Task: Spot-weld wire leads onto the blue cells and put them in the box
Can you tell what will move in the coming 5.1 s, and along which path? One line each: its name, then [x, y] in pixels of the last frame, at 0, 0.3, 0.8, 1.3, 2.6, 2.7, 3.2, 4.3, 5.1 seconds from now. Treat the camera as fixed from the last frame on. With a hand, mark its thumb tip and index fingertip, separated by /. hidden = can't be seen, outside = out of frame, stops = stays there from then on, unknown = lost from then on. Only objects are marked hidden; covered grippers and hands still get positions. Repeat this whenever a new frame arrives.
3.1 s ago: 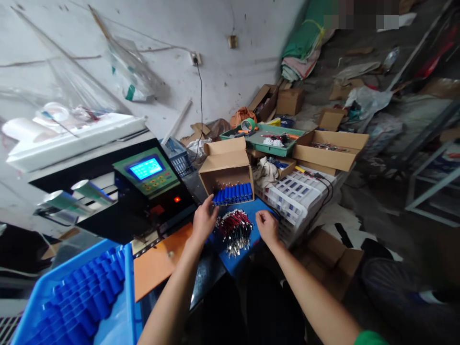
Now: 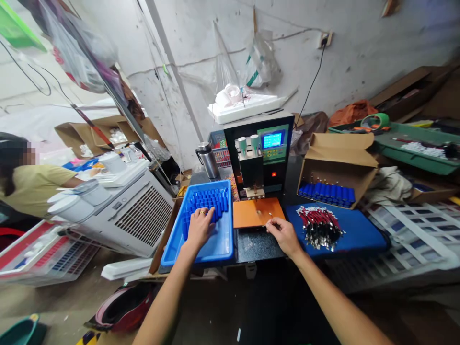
blue cylindrical cell: hidden hidden [217, 231] [241, 219] [248, 204] [245, 204] [255, 203] stops
red and black wire lead: [267, 225] [267, 227] [267, 223] [267, 219] [265, 207] [265, 208] [266, 207] [258, 197] [259, 198]
left hand: [213, 223]/[216, 210] [211, 224]/[216, 211] [226, 230]/[223, 222] [249, 223]/[241, 218] [252, 205]/[247, 199] [254, 202]/[249, 201] [263, 205]/[258, 208] [260, 204]/[259, 201] [260, 204]/[259, 203]

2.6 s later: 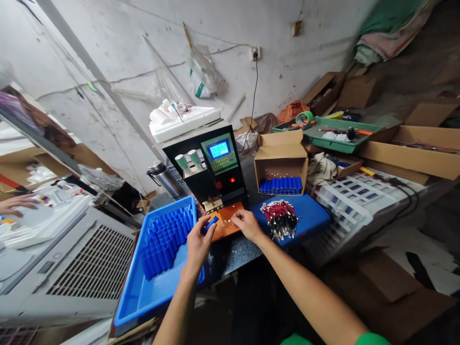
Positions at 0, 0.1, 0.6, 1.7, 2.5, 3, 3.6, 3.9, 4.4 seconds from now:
blue cylindrical cell: [211, 223] [208, 224] [219, 219] [218, 218] [219, 218] stops
red and black wire lead: [230, 220] [230, 221] [231, 221] [222, 212] [223, 212] [223, 212] [226, 217] [228, 218] [224, 227]
left hand: [215, 223]/[211, 218] [217, 220]/[213, 219] [228, 220]/[225, 223] [224, 219]/[225, 215] [225, 219]/[225, 217] [225, 219]/[225, 216] [222, 219]/[220, 213] [220, 230]/[219, 227] [222, 229]/[223, 232]
right hand: [232, 217]/[234, 221] [232, 218]/[234, 221] [232, 218]/[234, 222] [222, 211]/[221, 214] [222, 212]/[221, 214] [223, 212]/[223, 214] [227, 215]/[232, 222] [227, 215]/[233, 222] [225, 226]/[225, 225]

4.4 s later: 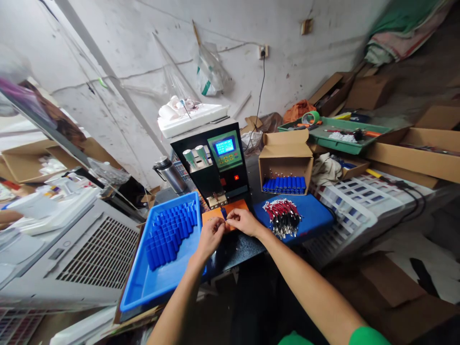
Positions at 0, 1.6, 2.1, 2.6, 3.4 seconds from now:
red and black wire lead: [226, 221] [230, 211] [228, 209] stops
left hand: [225, 224]/[226, 227] [228, 215]/[228, 213] stops
right hand: [228, 221]/[227, 220] [232, 206]/[234, 211] unknown

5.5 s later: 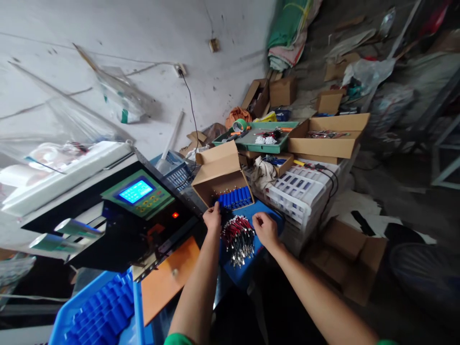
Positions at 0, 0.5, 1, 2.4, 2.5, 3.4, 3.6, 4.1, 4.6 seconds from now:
blue cylindrical cell: hidden hidden hidden hidden hidden outside outside [162, 285] [165, 284]
red and black wire lead: hidden hidden [235, 219] [172, 302] [167, 316] [189, 316] [189, 307] [193, 287] [171, 273]
left hand: [219, 199]/[219, 209] [188, 275]/[192, 269] [175, 321]/[181, 308] [171, 310]/[177, 307] [167, 320]/[175, 318] outside outside [173, 282]/[173, 280] [174, 281]/[174, 272]
right hand: [255, 216]/[253, 219] [249, 213]/[249, 217] [236, 216]/[235, 220] [170, 293]/[175, 291] [164, 315]/[174, 311] [181, 319]/[194, 313] [183, 309]/[195, 307] [189, 283]/[197, 284] [171, 269]/[175, 271]

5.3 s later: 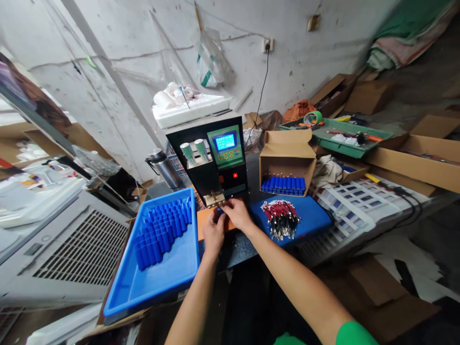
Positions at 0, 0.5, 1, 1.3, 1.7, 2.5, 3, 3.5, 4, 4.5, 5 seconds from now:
red and black wire lead: [222, 206] [222, 206] [222, 207] [225, 208] [228, 212] [230, 216] [226, 222] [233, 211] [231, 209] [224, 207] [222, 206]
left hand: [224, 212]/[222, 206] [225, 213]/[224, 207] [225, 213]/[223, 206] [225, 213]/[224, 207] [225, 214]/[222, 208] [230, 226]/[231, 227] [223, 224]/[226, 224] [227, 222]/[225, 210] [224, 213]/[224, 211] stops
right hand: [221, 205]/[221, 207] [221, 205]/[220, 208] [220, 205]/[221, 207] [226, 207]/[226, 210] [228, 209]/[231, 215] [228, 209]/[231, 214] [226, 219]/[228, 221] [232, 208]/[235, 212] [230, 205]/[234, 210] [223, 203]/[228, 209] [219, 204]/[220, 208]

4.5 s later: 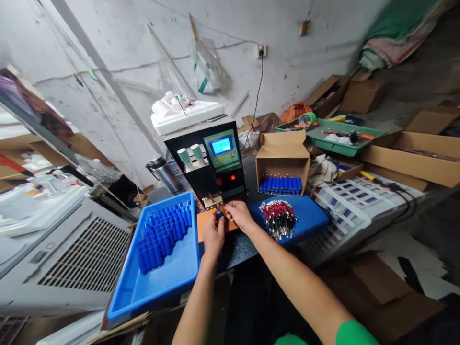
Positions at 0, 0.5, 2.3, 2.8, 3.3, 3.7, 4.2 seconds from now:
blue cylindrical cell: [218, 215] [219, 214] [219, 215] [219, 216] [218, 213] [217, 215] [248, 200]
red and black wire lead: [223, 209] [221, 208] hidden [221, 211] [223, 212] [221, 216] [259, 194]
left hand: [223, 217]/[223, 214] [222, 217]/[222, 214] [222, 217]/[222, 214] [222, 217]/[223, 215] [223, 214]/[222, 209] [224, 215]/[222, 213] [249, 203]/[244, 196]

